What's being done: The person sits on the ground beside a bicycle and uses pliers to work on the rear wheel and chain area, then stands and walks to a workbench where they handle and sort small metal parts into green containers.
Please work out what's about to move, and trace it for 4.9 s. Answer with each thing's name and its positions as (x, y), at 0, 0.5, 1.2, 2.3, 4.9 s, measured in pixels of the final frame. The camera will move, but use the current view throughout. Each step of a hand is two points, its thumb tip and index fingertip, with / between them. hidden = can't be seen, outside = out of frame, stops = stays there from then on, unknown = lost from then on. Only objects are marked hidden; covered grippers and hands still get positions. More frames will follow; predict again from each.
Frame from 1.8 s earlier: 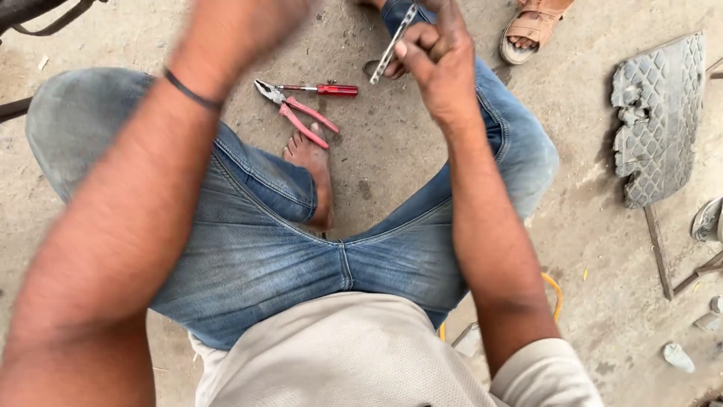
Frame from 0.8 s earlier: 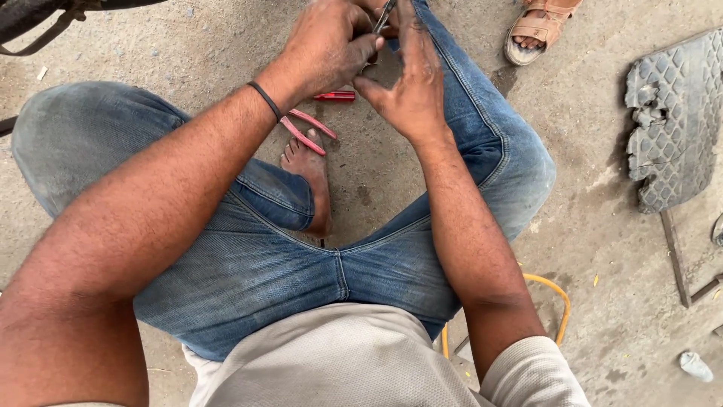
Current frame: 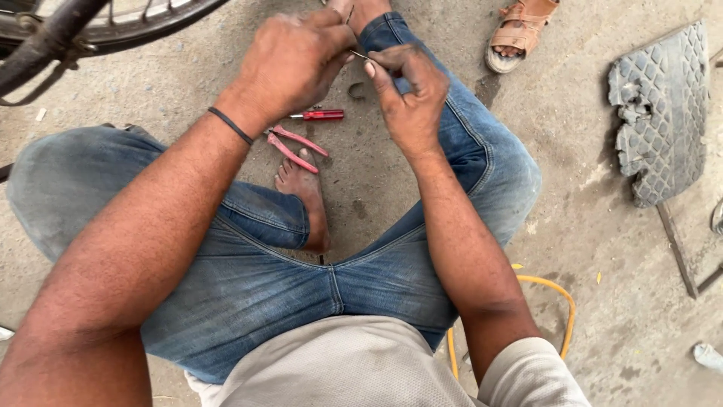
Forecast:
thin perforated metal strip: (360, 54) (385, 66) (373, 64) hidden hidden
left hand: (351, 59)/(346, 49) (380, 73)/(362, 70) (361, 84)/(355, 70) outside unknown
right hand: (365, 62)/(376, 51) (398, 71)/(381, 49) (386, 59)/(374, 55) (373, 47)/(360, 46) (329, 88)/(339, 88)

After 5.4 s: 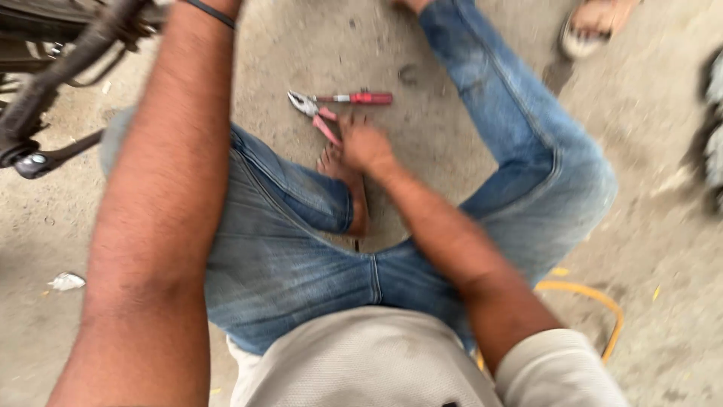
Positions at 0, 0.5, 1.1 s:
pink-handled pliers: (319, 116) (342, 100) outside
right hand: (329, 150)/(342, 108) (363, 128)/(360, 69) (382, 2)/outside

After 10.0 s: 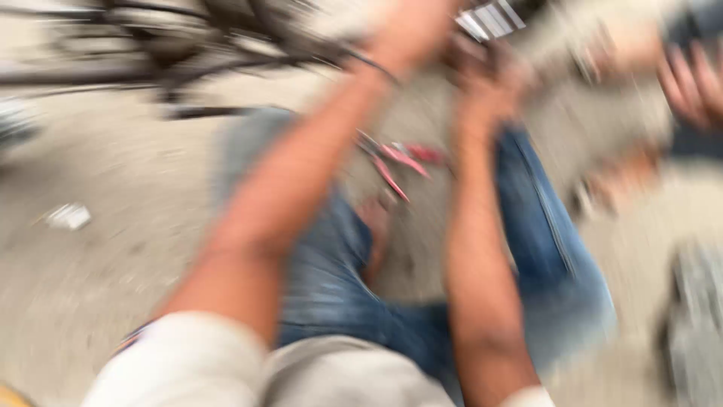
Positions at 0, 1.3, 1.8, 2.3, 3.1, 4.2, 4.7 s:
left hand: (459, 25)/(462, 16) outside unknown
right hand: (471, 37)/(480, 29) (491, 4)/outside unknown

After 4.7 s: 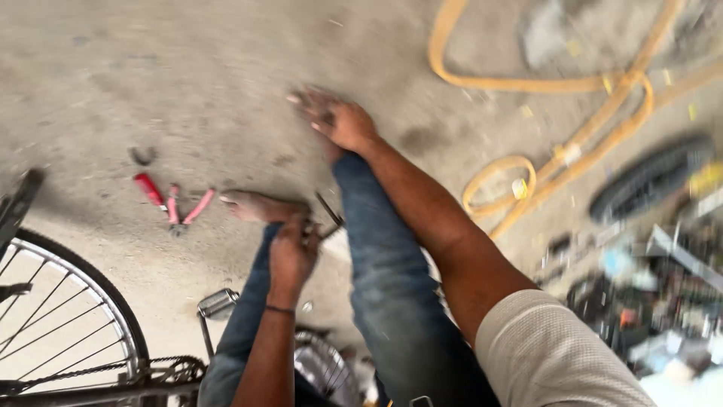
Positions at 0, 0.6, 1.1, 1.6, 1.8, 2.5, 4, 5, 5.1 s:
left hand: (319, 229)/(309, 215) (332, 337)/(303, 293) outside outside outside outside outside outside outside
right hand: (300, 124)/(315, 117) (512, 320)/(507, 317) (648, 353)/(629, 345) (668, 334)/(652, 327) (697, 327)/(685, 321) outside outside outside outside

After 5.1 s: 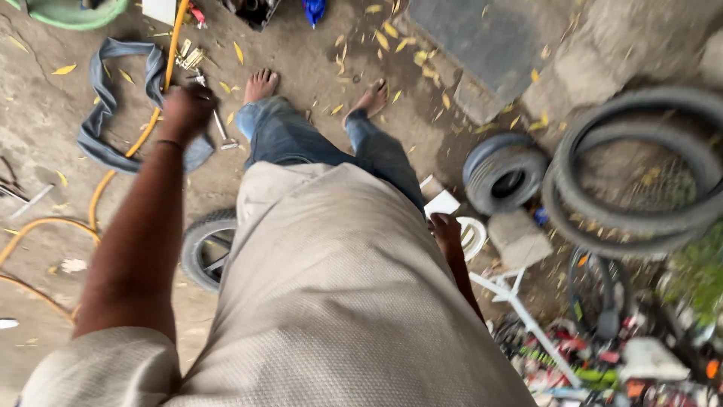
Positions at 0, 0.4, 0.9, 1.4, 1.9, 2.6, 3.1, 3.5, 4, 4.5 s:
left hand: (219, 95)/(215, 89) (323, 120)/(318, 112) (379, 14)/(360, 10) outside outside outside unknown
right hand: (429, 208)/(427, 208) (565, 135)/(561, 137) (561, 151)/(554, 153) (664, 111)/(651, 112) outside outside outside unknown

